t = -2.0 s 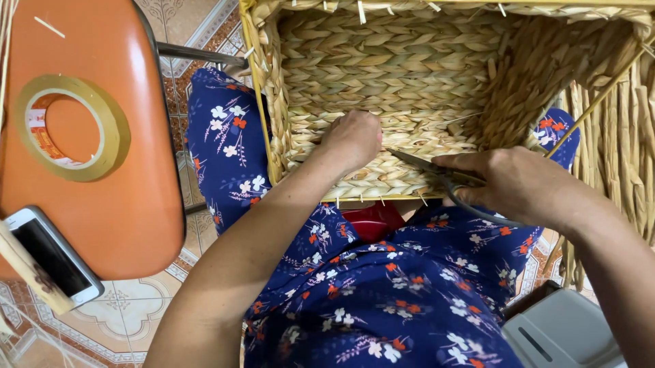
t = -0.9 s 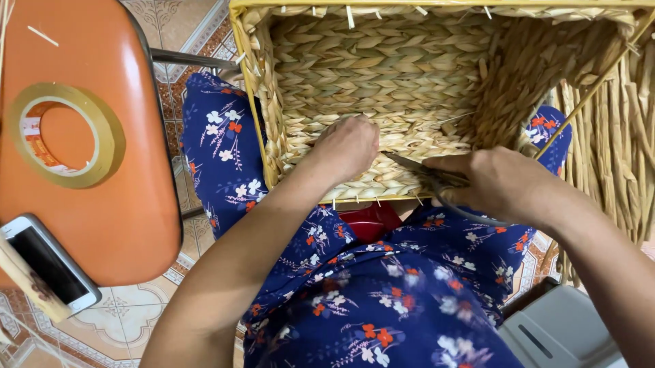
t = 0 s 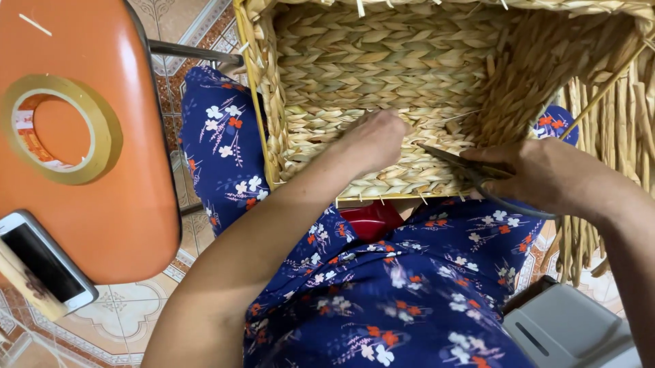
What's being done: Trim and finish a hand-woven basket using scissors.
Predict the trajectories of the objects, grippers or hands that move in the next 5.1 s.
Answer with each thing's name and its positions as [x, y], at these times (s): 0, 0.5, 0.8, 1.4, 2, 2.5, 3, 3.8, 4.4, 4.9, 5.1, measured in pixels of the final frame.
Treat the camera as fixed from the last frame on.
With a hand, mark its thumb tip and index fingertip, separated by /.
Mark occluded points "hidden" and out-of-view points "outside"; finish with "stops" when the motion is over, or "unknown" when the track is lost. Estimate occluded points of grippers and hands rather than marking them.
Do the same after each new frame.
large metal scissors: [469, 169] [466, 167] [458, 164] [514, 192] [498, 229] [499, 232] [479, 230] [439, 196] [427, 202] [439, 192] [437, 185]
left hand: [381, 140]/[402, 138] [384, 144]/[415, 142] [386, 146]/[412, 144] [347, 155]/[358, 150] [412, 183]/[409, 182] [414, 189]/[408, 188] [411, 188]/[405, 188] [358, 166]/[350, 164] [348, 170]/[343, 172] [351, 143]/[347, 150] [359, 156]/[351, 158]
right hand: [476, 191]/[470, 155] [476, 191]/[467, 154] [465, 191]/[475, 165] [518, 234]/[522, 192] [513, 268]/[491, 210] [516, 270]/[491, 215] [500, 270]/[481, 213] [448, 247]/[449, 189] [445, 235]/[425, 189] [456, 229]/[439, 186] [452, 227]/[450, 178]

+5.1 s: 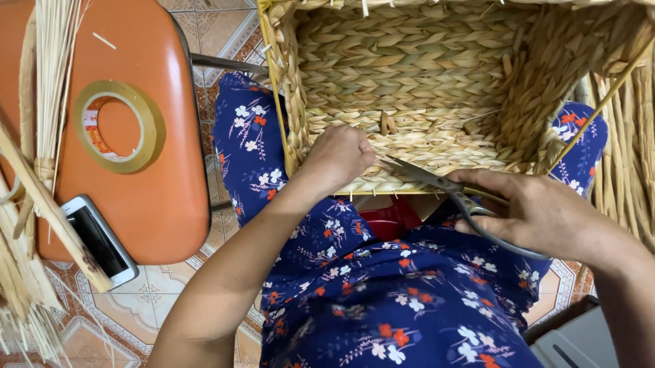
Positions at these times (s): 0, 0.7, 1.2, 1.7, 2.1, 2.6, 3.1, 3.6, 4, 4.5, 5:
large metal scissors: [448, 186] [435, 180] [428, 171] [413, 172] [431, 165] [385, 170] [385, 177] [403, 158] [384, 158] [377, 156] [406, 154]
left hand: [373, 159]/[366, 162] [355, 131]/[352, 130] [358, 145]/[360, 146] [348, 137]/[356, 130] [334, 125]/[337, 122] [331, 142]/[335, 135] [336, 120]/[341, 111] [338, 123]/[340, 119] [339, 121]/[342, 112] [338, 124]/[339, 115] [336, 117]/[340, 106]
right hand: [463, 227]/[462, 180] [453, 212]/[439, 175] [433, 211]/[438, 164] [422, 206]/[417, 163] [440, 208]/[446, 161] [389, 210]/[396, 162] [398, 204]/[387, 166] [402, 196]/[412, 151] [395, 183]/[388, 149] [389, 173]/[383, 160] [412, 182]/[411, 150]

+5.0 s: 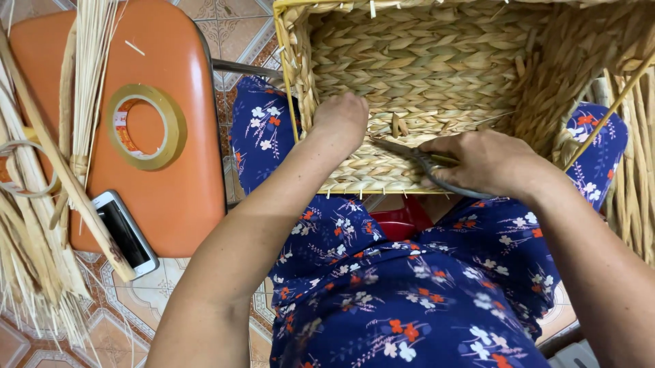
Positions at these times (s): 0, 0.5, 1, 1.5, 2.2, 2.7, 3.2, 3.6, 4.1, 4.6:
woven rectangular basket: [450, 88] [450, 88] [450, 88] [450, 88] [450, 88] [440, 63] [432, 52] [437, 79] [537, 131] hidden
large metal scissors: [417, 155] [400, 158] [384, 163] [454, 164] [529, 202] [551, 196] [593, 197] [652, 210] outside outside
left hand: [350, 120]/[354, 110] [346, 134]/[346, 124] [346, 133]/[349, 125] [365, 111]/[363, 109] [357, 260]/[365, 234] [295, 133]/[275, 84] [298, 113]/[296, 73] [310, 153]/[303, 115] outside outside
right hand: [422, 183]/[422, 153] [411, 186]/[403, 148] [386, 191]/[385, 156] [461, 197]/[457, 158] [518, 231]/[534, 193] [528, 221]/[553, 182] [561, 229]/[592, 181] [624, 236]/[647, 183] outside outside

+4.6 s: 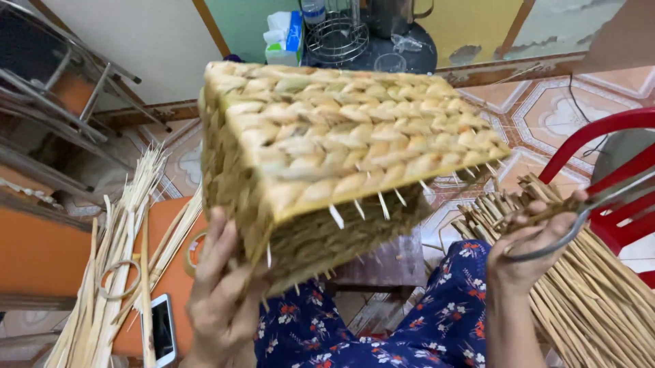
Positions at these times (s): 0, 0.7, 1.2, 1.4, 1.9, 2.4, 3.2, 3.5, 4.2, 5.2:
woven rectangular basket: [343, 169] [349, 174] [324, 171] [322, 173] [382, 210] [385, 226] [385, 226] [385, 226] [386, 233] [455, 168]
large metal scissors: [583, 208] [520, 185] [430, 252] [407, 269] [533, 219] [493, 228] [472, 240] [388, 254] [194, 270] [193, 286]
left hand: [260, 266]/[268, 262] [268, 242]/[289, 217] [210, 242]/[201, 188] [211, 249]/[201, 195] [299, 237]/[299, 202] [331, 224]/[333, 204] [320, 261]/[328, 250] [314, 284]/[306, 258] [201, 273]/[204, 269] [283, 244]/[289, 232]
right hand: [566, 212]/[570, 192] [521, 183]/[508, 182] [408, 258]/[415, 254] [406, 259]/[413, 254] [519, 231]/[522, 232] [486, 246]/[489, 238] [462, 257]/[479, 233] [394, 283]/[398, 245] [302, 270]/[321, 240] [618, 226]/[572, 192]

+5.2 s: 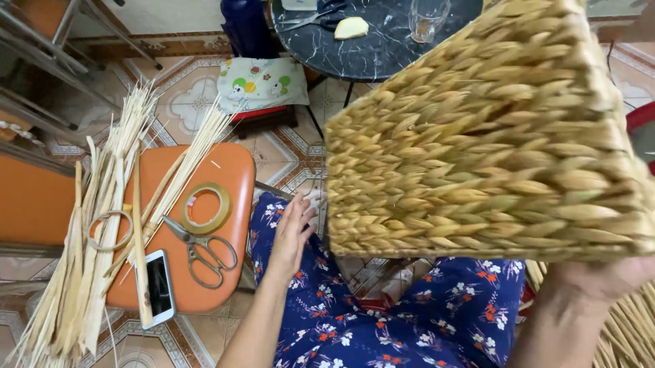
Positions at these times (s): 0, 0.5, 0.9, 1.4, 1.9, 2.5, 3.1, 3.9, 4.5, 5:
woven rectangular basket: [486, 143] [429, 197] [434, 191] [457, 185] [390, 203] [394, 215] [395, 207] stops
large metal scissors: [192, 241] [192, 241] [192, 241] [192, 241] [192, 241] [192, 241] [192, 241] [192, 241] [188, 236] [173, 232]
left hand: [294, 206]/[299, 194] [320, 212]/[333, 204] [320, 214]/[329, 199] [330, 217]/[332, 201] [300, 210]/[312, 194] [321, 237]/[314, 195] [319, 228]/[314, 193] [183, 248]/[172, 228] [231, 240]/[204, 224] [187, 247]/[184, 227]
right hand: outside/[618, 181] [535, 236]/[515, 213] [539, 231]/[515, 206] [592, 237]/[569, 202] [329, 268]/[336, 236] [437, 198]/[435, 193] [453, 178]/[452, 174] [467, 240]/[468, 225] [497, 238]/[492, 225] [408, 250]/[400, 240]

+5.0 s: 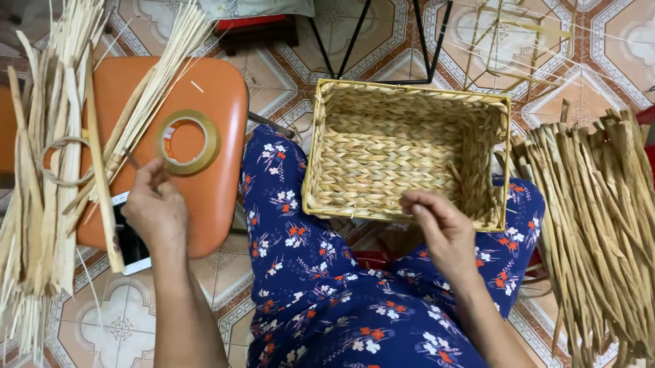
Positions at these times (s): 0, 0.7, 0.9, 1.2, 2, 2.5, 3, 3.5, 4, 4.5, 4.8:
large metal scissors: [138, 169] [305, 201] [409, 164] [518, 141] [487, 139] [487, 142] [494, 169] [495, 174] [516, 187] [493, 193] [454, 198]
short straw offcut: [453, 172] [453, 172] [453, 172] [453, 172] hidden hidden hidden hidden hidden [310, 73] [166, 124]
left hand: [158, 187]/[151, 163] [254, 241]/[280, 207] [388, 193]/[396, 153] [442, 146]/[450, 136] [441, 167]/[440, 165] [442, 155]/[438, 156] [448, 184]/[445, 185] [436, 183]/[433, 182] [436, 167]/[436, 170] [304, 60]/[299, 58] [158, 107]/[156, 105]
right hand: [421, 206]/[412, 195] [342, 255]/[339, 214] [403, 221]/[417, 169] [522, 182]/[530, 134] [482, 172]/[488, 172] [485, 172]/[486, 171] [510, 180]/[519, 173] [513, 193]/[513, 177] [531, 223]/[533, 180] [504, 234]/[509, 193] [462, 238]/[467, 197]

